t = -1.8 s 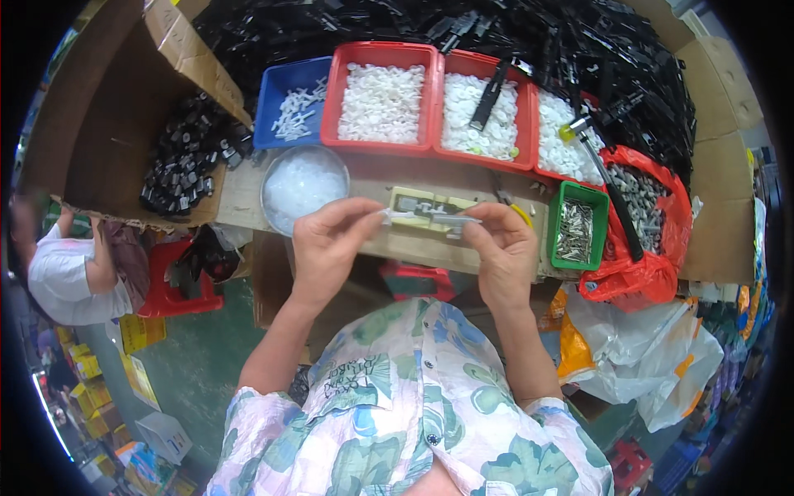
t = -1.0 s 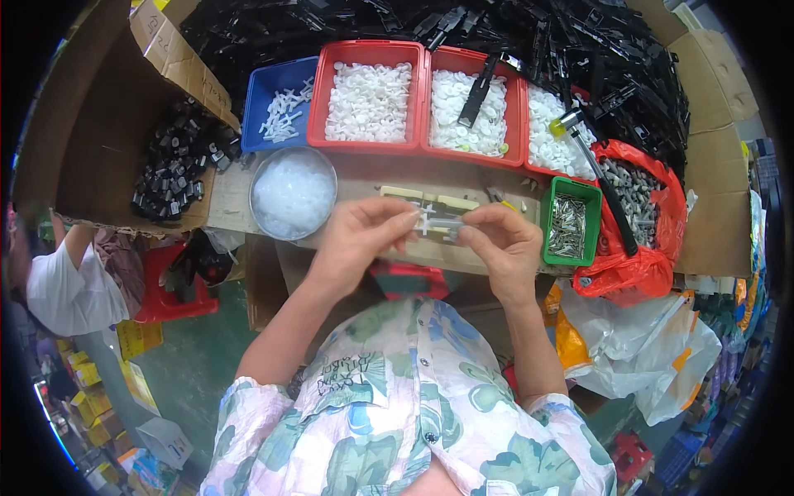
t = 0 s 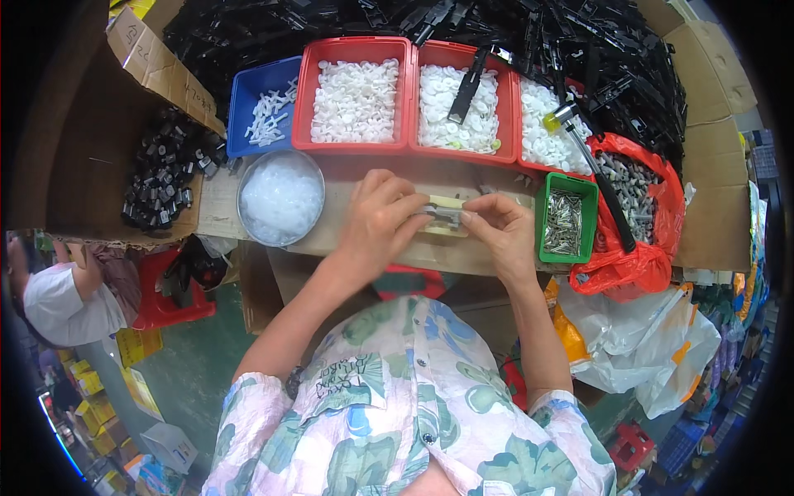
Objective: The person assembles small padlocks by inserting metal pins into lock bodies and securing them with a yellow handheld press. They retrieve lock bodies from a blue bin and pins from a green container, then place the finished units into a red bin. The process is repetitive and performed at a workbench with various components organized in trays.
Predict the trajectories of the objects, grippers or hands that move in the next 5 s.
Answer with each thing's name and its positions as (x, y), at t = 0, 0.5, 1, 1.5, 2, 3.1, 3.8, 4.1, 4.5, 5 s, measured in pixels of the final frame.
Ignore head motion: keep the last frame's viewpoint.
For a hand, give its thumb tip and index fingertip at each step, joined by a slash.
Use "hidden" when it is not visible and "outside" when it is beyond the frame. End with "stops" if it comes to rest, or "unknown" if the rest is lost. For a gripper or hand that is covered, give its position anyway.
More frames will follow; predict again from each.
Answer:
yellow-faced mallet with black handle: (597, 169) (597, 169) (597, 169) (597, 169) (597, 169) (595, 168) (506, 242) (501, 244) (528, 238) (501, 252)
black plastic cover strip: (468, 87) (468, 87) (467, 93) (444, 145) (414, 209) (425, 212) (421, 212) stops
left hand: (421, 221)/(424, 200) (425, 216)/(428, 205) (427, 214)/(430, 198) (418, 174)/(421, 154) (371, 182)/(370, 157) (414, 231)/(420, 212) (413, 228)/(423, 209) (414, 228)/(423, 209) (414, 229)/(424, 210) (419, 239)/(428, 217)
right hand: (462, 215)/(464, 207) (462, 219)/(464, 211) (484, 94)/(473, 79) (459, 192)/(459, 175) (433, 224)/(436, 198) (583, 150)/(589, 144) (493, 237)/(492, 202) (487, 241)/(482, 204) (495, 234)/(496, 198) (487, 237)/(482, 208)

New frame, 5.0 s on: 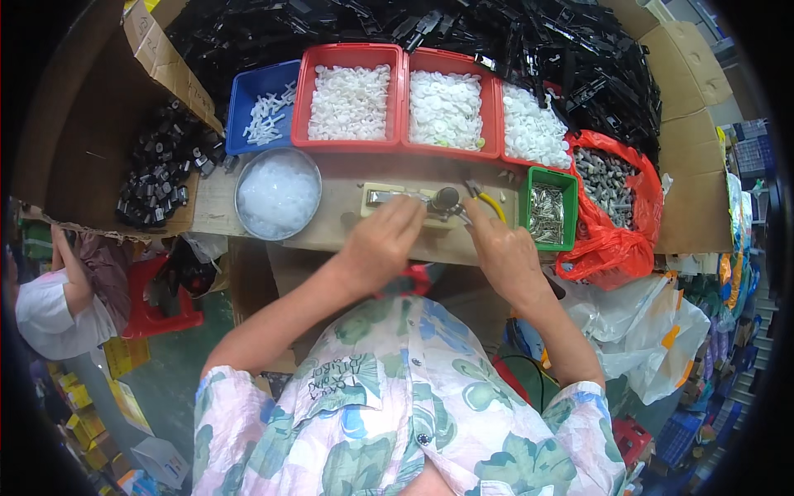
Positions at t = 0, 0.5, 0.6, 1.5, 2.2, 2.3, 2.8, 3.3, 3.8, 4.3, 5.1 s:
yellow-faced mallet with black handle: (489, 239) (456, 219) (459, 205) (487, 243) (483, 247) (481, 243) (512, 230) (485, 252) (556, 219) (580, 182) (592, 164)
left hand: (411, 232)/(418, 211) (413, 236)/(418, 220) (413, 237)/(418, 221) (405, 227)/(414, 212) (405, 226)/(416, 208) (405, 226)/(416, 209) (401, 228)/(413, 210) (402, 229)/(415, 210) (403, 224)/(416, 207) (408, 217)/(421, 195) (415, 226)/(412, 198)
right hand: (475, 228)/(469, 201) (439, 211)/(425, 173) (441, 208)/(428, 169) (471, 232)/(475, 206) (465, 239)/(470, 233) (469, 237)/(473, 230) (484, 230)/(490, 213) (467, 239)/(477, 235) (543, 202)/(545, 200) (560, 164)/(567, 164) (483, 223)/(486, 212)

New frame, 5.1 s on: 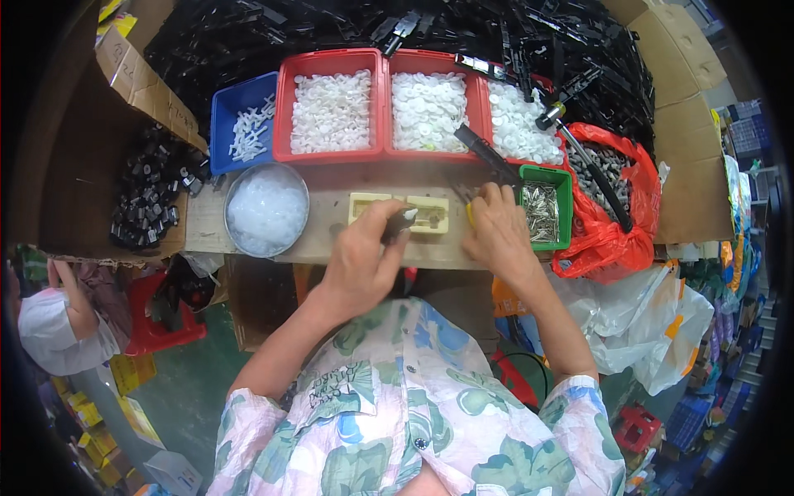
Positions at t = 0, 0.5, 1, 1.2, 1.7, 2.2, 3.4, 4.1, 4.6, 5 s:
yellow-handled pliers: (471, 210) (469, 232) (457, 286) (456, 293) (454, 216) (435, 205) (463, 208) stops
black plastic cover strip: (397, 224) (403, 225) (410, 278) (390, 310) (291, 299) hidden hidden hidden hidden hidden
black gearbox housing with motor: (397, 227) (404, 227) (410, 280) (390, 311) (291, 300) hidden hidden hidden hidden hidden
black plastic housing strip: (488, 154) (488, 154) (488, 154) (488, 154) (488, 154) (488, 154) (488, 154) (402, 206) (394, 211) (399, 213)
left hand: (405, 236)/(400, 207) (413, 235)/(410, 219) (427, 283)/(425, 288) (418, 290)/(427, 307) (299, 307)/(290, 300) (289, 312)/(280, 293) (263, 214)/(263, 198) (233, 218)/(229, 204) (199, 215)/(193, 199) (203, 193)/(197, 177)
right hand: (478, 226)/(480, 215) (480, 252)/(468, 238) (466, 298)/(462, 289) (465, 304)/(461, 296) (456, 235)/(462, 229) (444, 219)/(449, 215) (468, 226)/(476, 213) (436, 225)/(432, 215) (421, 228)/(417, 216) (463, 220)/(459, 199)

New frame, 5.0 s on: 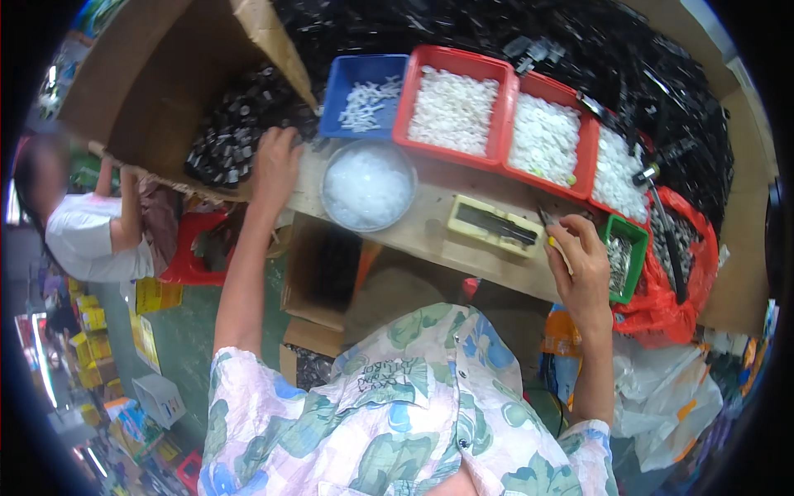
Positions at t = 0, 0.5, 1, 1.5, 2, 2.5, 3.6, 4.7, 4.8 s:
small silver and black motor: hidden (296, 149) (282, 165) (284, 159) (441, 213) (471, 212) stops
thin metal pin: hidden hidden hidden hidden hidden hidden hidden (591, 244) (563, 234)
left hand: (297, 150)/(295, 133) (295, 156)/(292, 145) (285, 171)/(279, 157) (273, 153)/(281, 146) (422, 197)/(424, 197) (461, 207)/(456, 202) (466, 186)/(459, 180) (455, 119)/(453, 115) (470, 130)/(465, 126)
right hand: (551, 250)/(554, 230) (566, 257)/(570, 241) (553, 254)/(556, 238) (514, 242)/(514, 226) (443, 231)/(448, 203) (476, 227)/(481, 207) (606, 273)/(611, 267) (596, 251)/(600, 248) (567, 240)/(573, 240)

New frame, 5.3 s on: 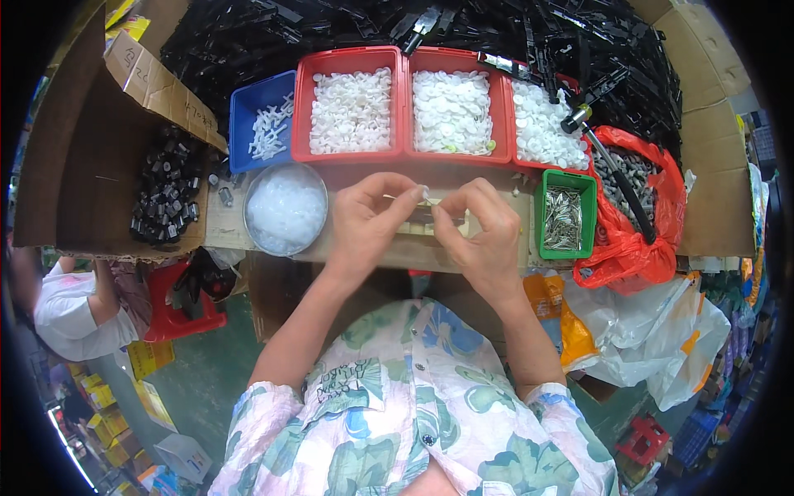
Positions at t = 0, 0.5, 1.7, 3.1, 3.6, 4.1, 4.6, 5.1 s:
thin metal pin: (432, 205) (426, 207) (408, 218) hidden (403, 213) stops
small white plastic gear: (423, 191) (420, 197) (408, 218) hidden (404, 212) stops
thin metal pin: hidden hidden hidden hidden (564, 217) (503, 193) (492, 197) (484, 199)
round white plastic gear: hidden hidden hidden hidden hidden (490, 185) (486, 196) (483, 199)
left hand: (417, 193)/(417, 188) (410, 198)/(406, 192) (405, 237)/(399, 209) (440, 170)/(441, 155) (472, 142)/(471, 135) (486, 180)/(484, 180) (482, 193)/(478, 190) (473, 204)/(473, 197)
right hand: (438, 213)/(449, 213) (433, 215)/(445, 218) (421, 216)/(422, 209) (561, 226)/(564, 220) (565, 222)/(568, 219) (514, 200)/(515, 194) (498, 205)/(503, 201) (489, 211)/(497, 202)

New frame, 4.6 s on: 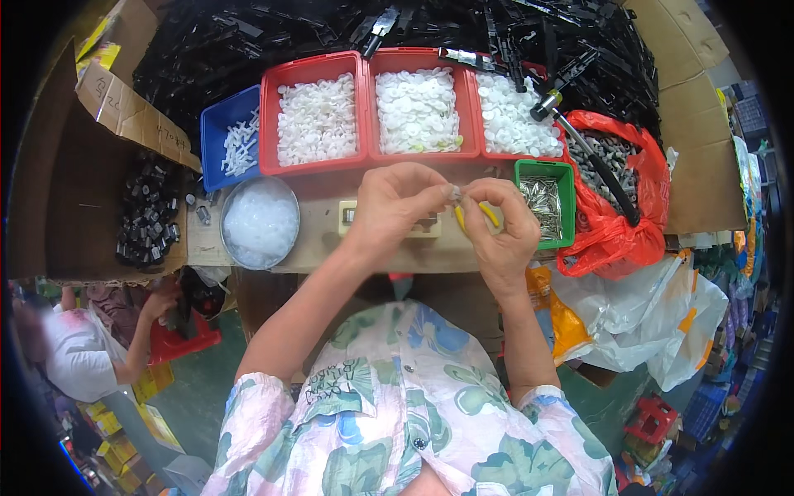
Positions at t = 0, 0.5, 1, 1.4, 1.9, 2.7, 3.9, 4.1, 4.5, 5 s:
thin metal pin: (459, 193) (454, 197) (392, 221) (381, 217) hidden hidden hidden hidden (387, 216) hidden
round white plastic gear: (454, 192) (453, 197) (391, 221) (380, 217) hidden hidden hidden hidden (386, 218) hidden
round white plastic gear: hidden hidden hidden hidden hidden hidden (470, 195) (480, 205) (484, 220) (466, 222)
thin metal pin: hidden hidden hidden hidden hidden hidden (529, 203) (528, 211) (491, 221) (474, 222)
left hand: (449, 190)/(446, 187) (441, 202)/(441, 195) (386, 236)/(384, 222) (382, 248)/(389, 230) (376, 248)/(382, 229) (491, 142)/(493, 133) (465, 193)/(464, 196) (472, 200)/(473, 208) (473, 209)/(476, 221) (458, 216)/(457, 227)
right hand: (466, 200)/(471, 196) (458, 207)/(465, 197) (408, 221)/(410, 213) (396, 223)/(397, 216) (395, 224)/(396, 219) (529, 210)/(532, 208) (534, 211)/(538, 207) (531, 218)/(533, 212) (490, 228)/(499, 218) (477, 231)/(482, 216)

